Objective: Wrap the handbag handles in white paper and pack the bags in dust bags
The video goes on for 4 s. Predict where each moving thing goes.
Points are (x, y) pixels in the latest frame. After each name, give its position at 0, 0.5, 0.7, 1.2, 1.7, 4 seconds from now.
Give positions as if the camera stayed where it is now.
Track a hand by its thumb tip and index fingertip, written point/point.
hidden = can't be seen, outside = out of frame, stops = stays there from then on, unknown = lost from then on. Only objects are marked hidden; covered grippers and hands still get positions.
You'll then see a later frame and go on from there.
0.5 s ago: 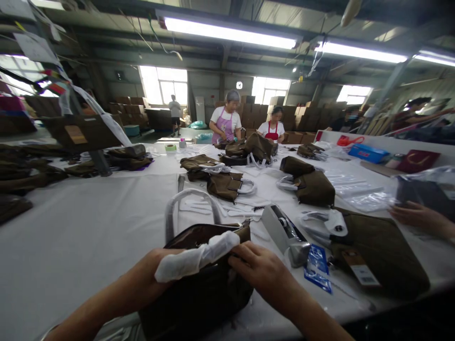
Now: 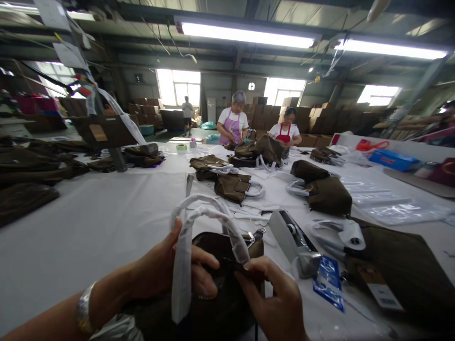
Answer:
olive handbag with white-wrapped handles: (203, 298) (226, 294) (228, 298) (231, 310) (202, 290) (206, 311)
left hand: (186, 219)/(216, 268) (239, 285)/(248, 287) (239, 282)/(245, 286) (263, 254)/(268, 225) (200, 295)/(210, 247) (159, 214)/(162, 216)
right hand: (242, 272)/(246, 277) (258, 285)/(263, 270) (262, 279)/(261, 270) (307, 302)/(301, 290) (226, 268)/(218, 234) outside/(210, 323)

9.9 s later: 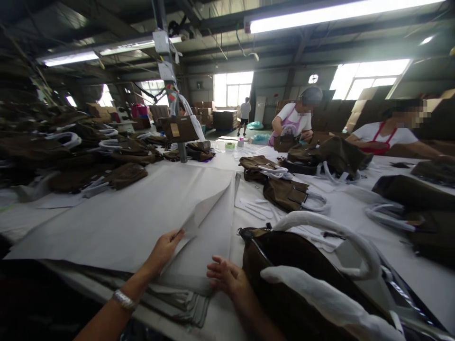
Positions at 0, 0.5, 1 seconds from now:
large white paper sheet: (153, 213) (161, 209) (163, 211)
left hand: (186, 229)/(190, 234) (187, 236)/(189, 242) (194, 245)/(189, 241)
right hand: (224, 261)/(213, 259) (218, 235)/(216, 231) (227, 236)/(227, 236)

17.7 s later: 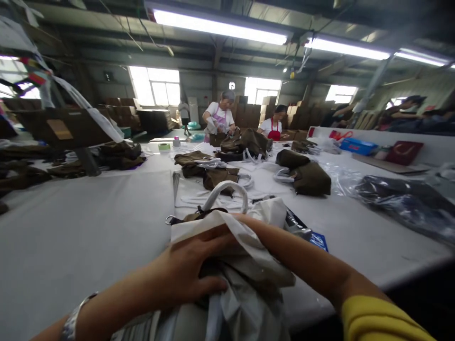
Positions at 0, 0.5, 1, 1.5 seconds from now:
large white paper sheet: (238, 265) (246, 273) (266, 254) (253, 242)
left hand: (225, 286)/(242, 237) (211, 252)/(226, 220) (256, 291)/(280, 230) (247, 262)/(250, 219)

